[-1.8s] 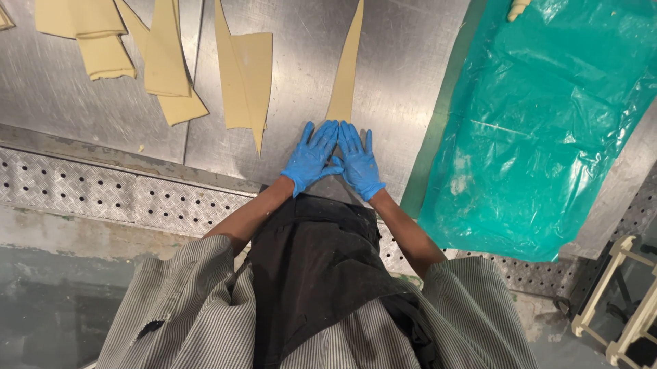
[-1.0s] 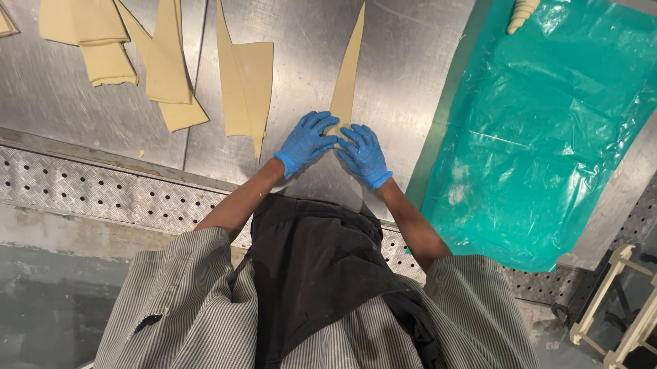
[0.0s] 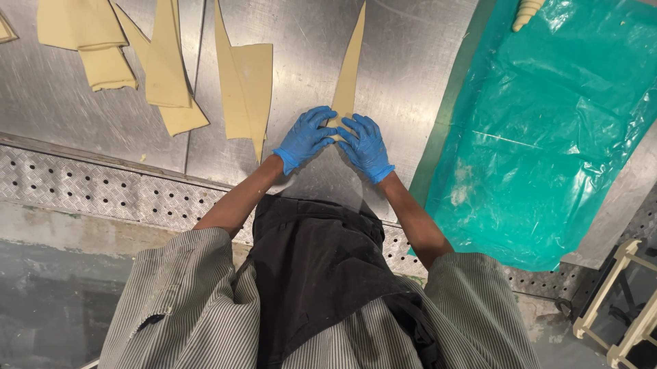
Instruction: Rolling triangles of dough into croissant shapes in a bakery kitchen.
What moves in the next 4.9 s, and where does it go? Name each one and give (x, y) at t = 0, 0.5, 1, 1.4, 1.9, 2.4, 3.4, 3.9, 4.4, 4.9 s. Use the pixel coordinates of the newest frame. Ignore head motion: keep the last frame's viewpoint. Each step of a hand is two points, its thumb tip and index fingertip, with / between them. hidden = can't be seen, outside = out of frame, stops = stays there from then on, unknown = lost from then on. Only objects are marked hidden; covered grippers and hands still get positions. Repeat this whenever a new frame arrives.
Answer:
dough triangle / croissant: (343, 103) (344, 101) (343, 101) (344, 101) (362, 133) (380, 182) (382, 200) stops
left hand: (333, 145)/(340, 133) (335, 140)/(338, 129) (335, 139)/(340, 124) (341, 130)/(356, 111) (352, 126)/(359, 120) (364, 182)/(377, 156) (367, 202)/(381, 173) (374, 208)/(388, 175) stops
right hand: (339, 144)/(336, 128) (339, 140)/(338, 122) (341, 136)/(339, 120) (346, 130)/(354, 111) (364, 141)/(372, 95) (387, 196)/(391, 129) (390, 215)/(400, 149) (389, 227)/(401, 157) (391, 222)/(403, 154) (393, 216)/(410, 152)

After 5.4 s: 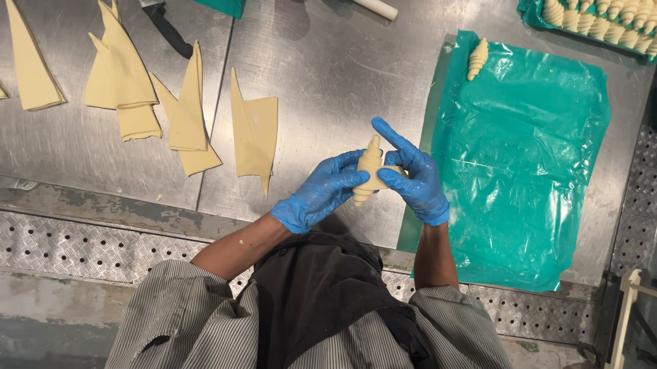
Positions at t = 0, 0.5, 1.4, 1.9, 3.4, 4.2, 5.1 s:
dough triangle / croissant: (370, 170) (374, 170) (381, 169) (383, 167) (386, 164) (466, 164) (541, 23)
left hand: (362, 176)/(372, 158) (365, 176)/(374, 160) (369, 174)/(380, 157) (370, 175)/(383, 158) (377, 180)/(386, 153) (421, 174)/(430, 156) (395, 83)/(386, 79)
right hand: (376, 174)/(381, 124) (377, 172)/(384, 125) (384, 172)/(397, 124) (387, 172)/(403, 123) (393, 166)/(413, 123) (446, 171)/(472, 140) (505, 41)/(495, 52)

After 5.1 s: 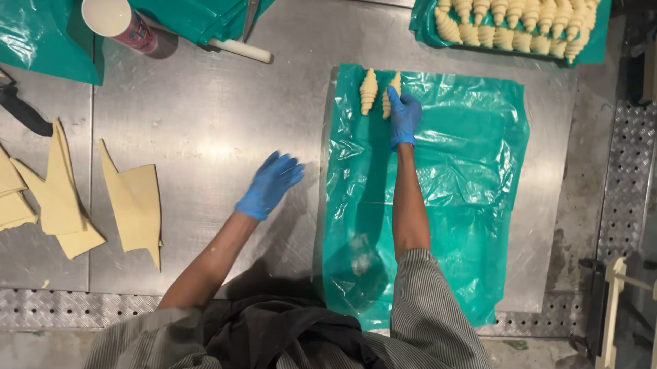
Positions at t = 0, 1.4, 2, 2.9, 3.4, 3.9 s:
dough triangle / croissant: (391, 94) (371, 95) stops
dough triangle: (146, 197) (146, 197) (162, 227) (220, 223) (223, 258) (205, 256)
left hand: (282, 161)/(281, 151) (167, 267)/(138, 268) (177, 282)/(159, 272) (231, 226)/(242, 221) (229, 267)/(232, 258) (247, 295)/(231, 264)
right hand: (390, 88)/(387, 97) (379, 75)/(388, 77) (159, 210)/(153, 192) (221, 258)/(223, 251) (221, 225)/(215, 226) (216, 223)/(210, 224)

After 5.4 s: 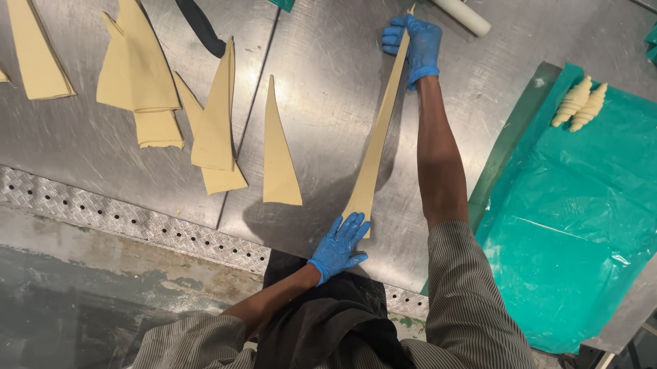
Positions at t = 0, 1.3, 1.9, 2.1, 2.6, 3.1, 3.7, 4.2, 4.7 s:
dough triangle / croissant: (589, 107) (594, 124) (599, 131) (599, 130) (591, 130) (594, 128) (596, 113) stops
dough triangle: (372, 164) (516, 206) stops
rolled raw croissant: (573, 101) (566, 125) (562, 127) (563, 133) (574, 138) (570, 139) (575, 112) stops
left hand: (366, 255)/(366, 222) (582, 126)/(594, 124) (561, 130)/(560, 127) (564, 132)/(568, 128) (568, 129)/(577, 127) (560, 129)/(572, 129) (366, 190)/(369, 175) (354, 256)/(347, 226) (356, 249)/(346, 220)
right hand: (410, 15)/(396, 21) (581, 126)/(577, 123) (586, 132)/(591, 127) (584, 132)/(594, 126) (578, 135)/(593, 124) (582, 135)/(598, 121) (558, 166)/(570, 159) (374, 258)/(392, 237) (370, 246)/(386, 229)

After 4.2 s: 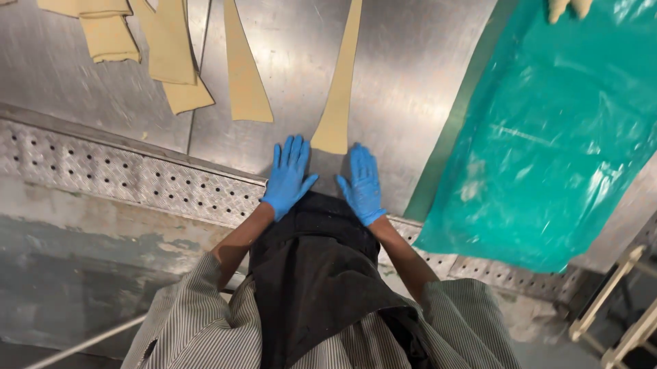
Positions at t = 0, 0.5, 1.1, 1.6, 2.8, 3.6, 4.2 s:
dough triangle: (339, 97) (339, 97) (333, 106) (331, 93) (349, 79) (346, 73) (336, 77)
left hand: (316, 175)/(305, 142) (319, 169)/(304, 136) (327, 193)/(322, 150) (330, 162)/(332, 131) (328, 131)/(327, 121) (331, 159)/(329, 151) (321, 154)/(304, 115)
right hand: (337, 177)/(354, 150) (334, 166)/(348, 143) (320, 180)/(332, 151) (334, 147)/(334, 133) outside outside unknown

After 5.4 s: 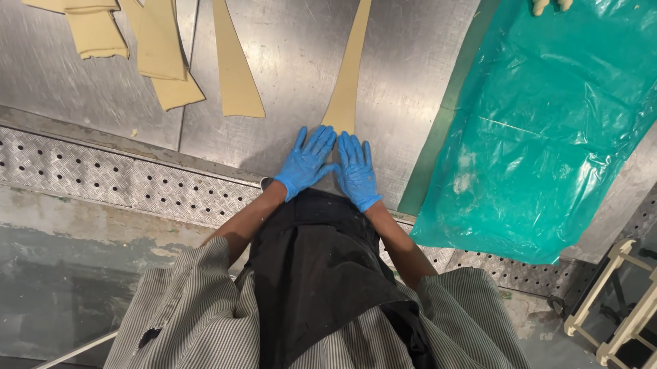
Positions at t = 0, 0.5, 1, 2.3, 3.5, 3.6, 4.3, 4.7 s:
left hand: (333, 166)/(332, 135) (324, 141)/(332, 133) (337, 176)/(334, 137) (345, 162)/(341, 117) (343, 143)/(343, 106) (339, 135)/(344, 110) (340, 128)/(349, 111) (342, 122)/(345, 100)
right hand: (336, 166)/(341, 138) (348, 143)/(346, 134) (335, 168)/(345, 139) (335, 146)/(343, 115) (348, 130)/(346, 118) (351, 128)/(347, 121) (349, 127)/(346, 115) (346, 126)/(346, 109)

